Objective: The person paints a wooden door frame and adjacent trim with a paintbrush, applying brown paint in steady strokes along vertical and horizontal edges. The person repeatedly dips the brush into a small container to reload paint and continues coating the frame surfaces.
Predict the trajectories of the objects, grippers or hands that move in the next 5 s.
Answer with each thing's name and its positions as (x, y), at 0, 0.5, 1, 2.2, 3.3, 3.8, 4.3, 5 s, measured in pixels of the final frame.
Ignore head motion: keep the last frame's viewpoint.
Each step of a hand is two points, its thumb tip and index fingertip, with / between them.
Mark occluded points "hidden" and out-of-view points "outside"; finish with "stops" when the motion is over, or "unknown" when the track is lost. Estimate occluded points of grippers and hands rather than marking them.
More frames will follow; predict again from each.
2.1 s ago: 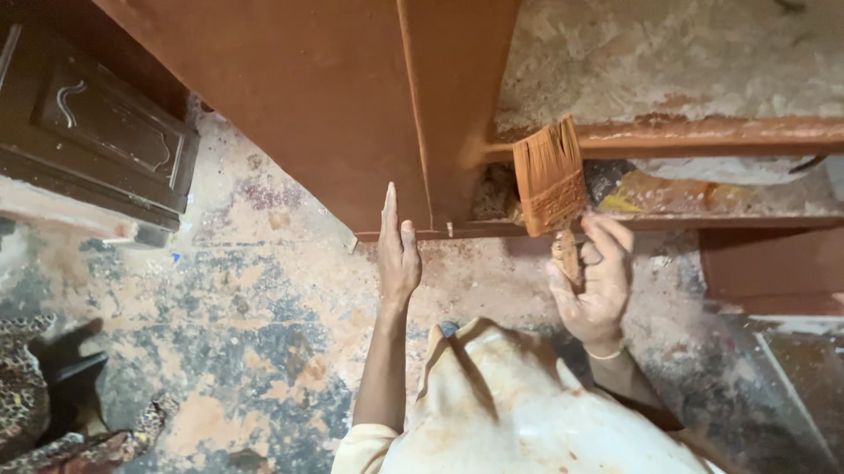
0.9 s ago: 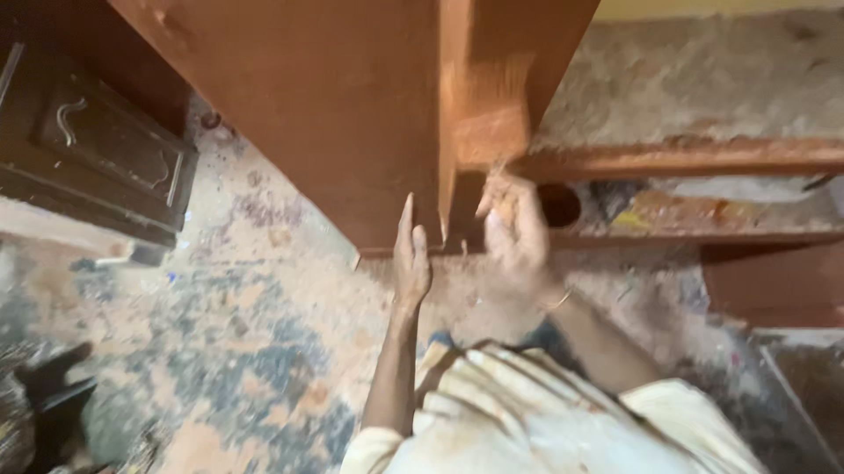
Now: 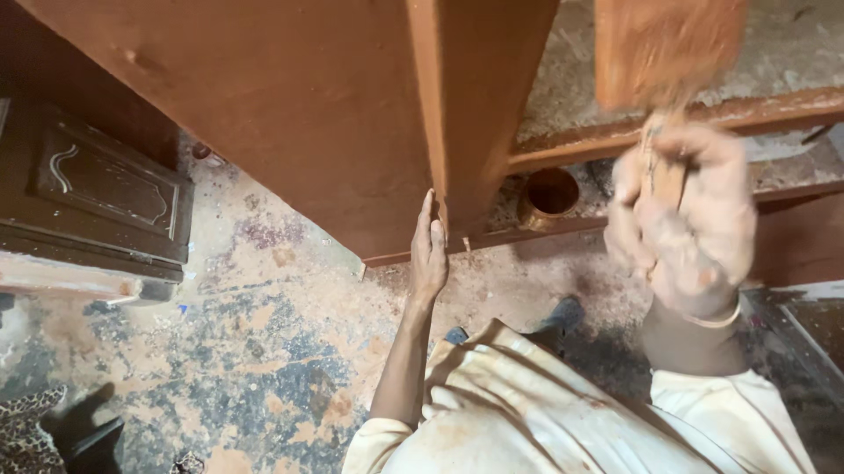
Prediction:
wide paintbrush: (666, 72) (500, 216) (492, 224) (475, 244) (481, 238) (516, 178) (638, 199) (575, 193)
left hand: (436, 220)/(429, 193) (445, 225)/(439, 199) (439, 227)/(436, 204) (432, 232)/(432, 211) (433, 234)/(429, 211) (437, 236)/(434, 213) (437, 233)/(433, 211) (394, 239)/(387, 213)
right hand: (650, 207)/(662, 148) (505, 275)/(504, 249) (505, 265)/(497, 243) (482, 287)/(476, 263) (490, 283)/(483, 261) (523, 249)/(523, 222) (619, 256)/(625, 231) (589, 248)/(585, 244)

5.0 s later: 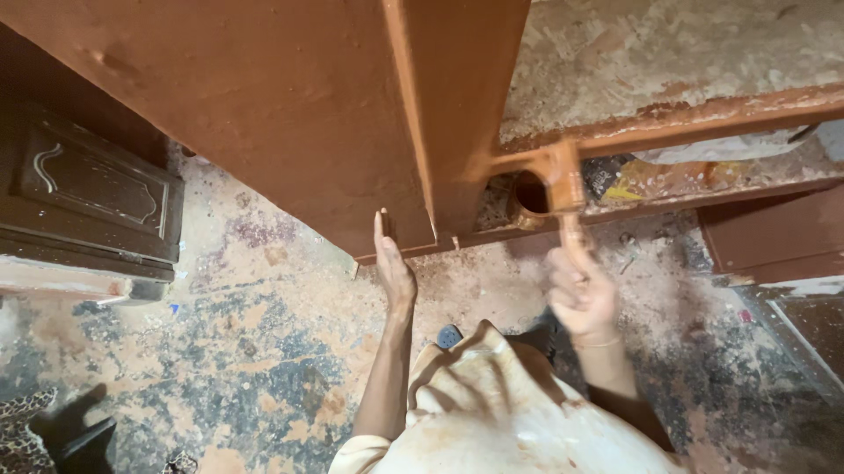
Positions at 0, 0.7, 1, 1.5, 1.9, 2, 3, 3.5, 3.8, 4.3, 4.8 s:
wide paintbrush: (566, 188) (479, 163) (463, 273) (554, 141) (489, 259) (486, 251) (492, 140) (461, 218) (540, 69) (456, 228) (507, 165)
left hand: (385, 239)/(378, 213) (422, 230)/(419, 204) (417, 229)/(413, 203) (417, 229)/(414, 205) (413, 231)/(409, 207) (416, 231)/(412, 207) (423, 226)/(421, 199) (415, 231)/(410, 205) stops
right hand: (580, 243)/(577, 240) (504, 240)/(504, 207) (476, 302)/(476, 277) (559, 244)/(563, 205) (495, 295)/(496, 272) (496, 291)/(497, 266) (504, 221)/(513, 183) (483, 258)/(476, 231) (578, 205)/(584, 126) (474, 280)/(471, 248) (546, 244)/(538, 200)

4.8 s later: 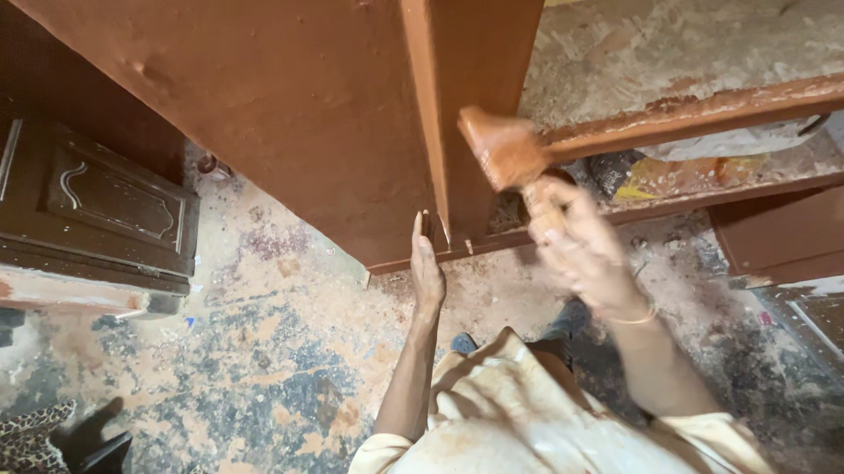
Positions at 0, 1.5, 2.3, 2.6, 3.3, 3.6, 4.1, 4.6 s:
wide paintbrush: (510, 159) (619, 73) (478, 239) (505, 124) (464, 237) (480, 240) (627, 52) (471, 251)
left hand: (420, 236)/(420, 213) (420, 236)/(417, 212) (432, 237)/(428, 213) (420, 235)/(418, 213) (418, 237)/(415, 215) (422, 241)/(421, 219) (431, 236)/(428, 211) (448, 259)/(444, 240)
right hand: (551, 235)/(541, 192) (625, 176)/(644, 119) (492, 275)/(486, 251) (559, 225)/(549, 167) (482, 282)/(480, 259) (500, 276)/(493, 258) (625, 176)/(665, 80) (487, 295)/(484, 270)

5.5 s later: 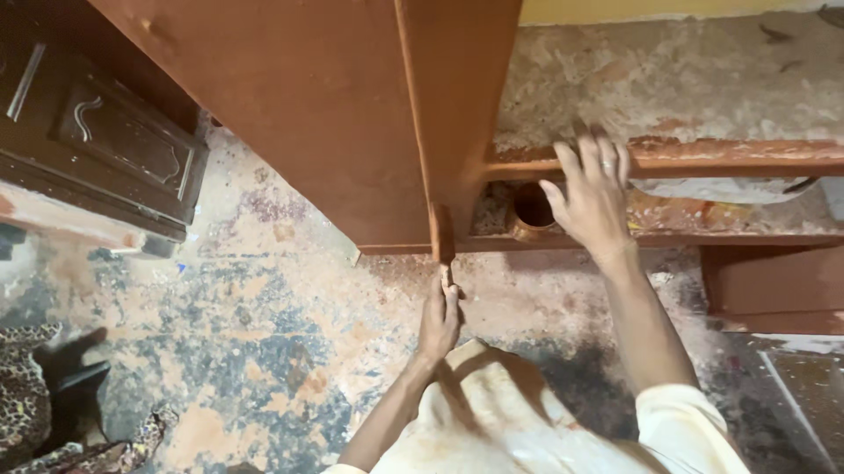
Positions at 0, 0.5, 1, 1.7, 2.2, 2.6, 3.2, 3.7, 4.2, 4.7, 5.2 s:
wide paintbrush: (443, 241) (431, 211) (443, 173) (424, 143) (451, 221) (453, 205) (479, 226) (439, 151) (451, 226) (437, 202) (453, 197)
left hand: (451, 291)/(449, 272) (452, 272)/(423, 241) (450, 237)/(432, 203) (413, 249)/(401, 196) (451, 269)/(444, 245) (450, 267)/(441, 230) (476, 281)/(470, 248) (432, 260)/(416, 207) (453, 277)/(443, 248) (432, 266)/(420, 229) (450, 259)/(440, 228)
right hand: (535, 185)/(551, 149) (530, 180)/(537, 136) (537, 177)/(540, 140) (542, 170)/(542, 127) (531, 158)/(531, 127) (538, 147)/(527, 126) (533, 157)/(530, 125) stops

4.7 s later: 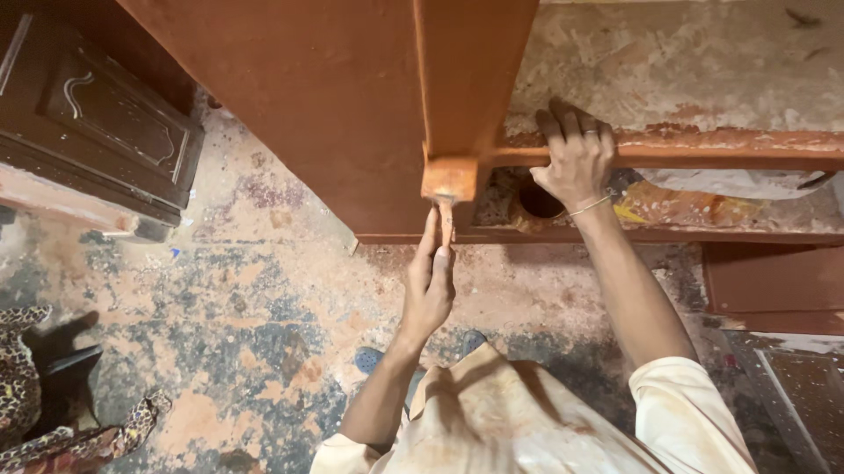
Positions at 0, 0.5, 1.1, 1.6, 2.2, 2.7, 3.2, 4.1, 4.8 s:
wide paintbrush: (448, 187) (464, 183) (442, 175) (466, 214) (459, 154) (467, 204) (461, 189) (451, 231) (454, 170)
left hand: (441, 252)/(430, 214) (457, 247)/(449, 215) (435, 251)/(423, 210) (459, 260)/(451, 234) (444, 247)/(433, 202) (459, 257)/(453, 229) (448, 242)/(443, 211) (445, 270)/(439, 247) (447, 239)/(437, 205)

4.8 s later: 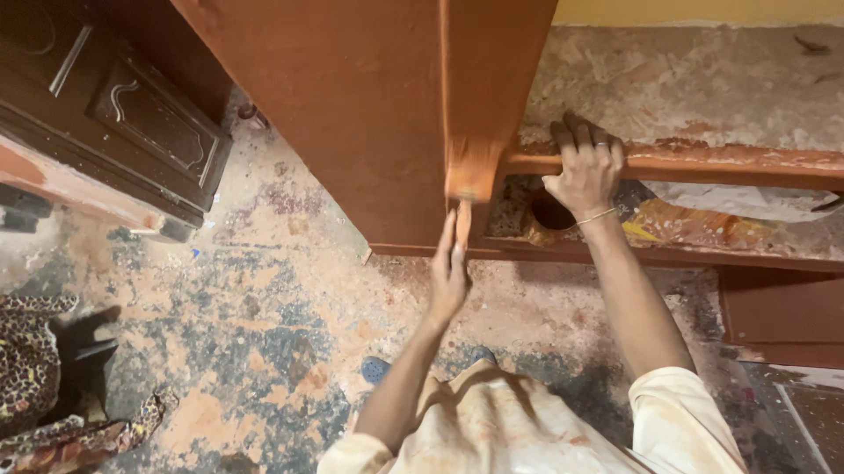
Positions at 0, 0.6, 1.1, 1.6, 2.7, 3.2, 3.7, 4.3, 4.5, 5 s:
wide paintbrush: (470, 182) (458, 200) (470, 89) (453, 245) (466, 194) (409, 187) (488, 134) (467, 239) (474, 190) (463, 159)
left hand: (460, 247)/(452, 214) (449, 250)/(443, 223) (445, 169)/(437, 132) (448, 273)/(445, 257) (462, 246)/(455, 221) (433, 256)/(418, 228) (482, 190)/(477, 158) (467, 268)/(462, 253) (467, 231)/(459, 202) (457, 212)/(450, 184)

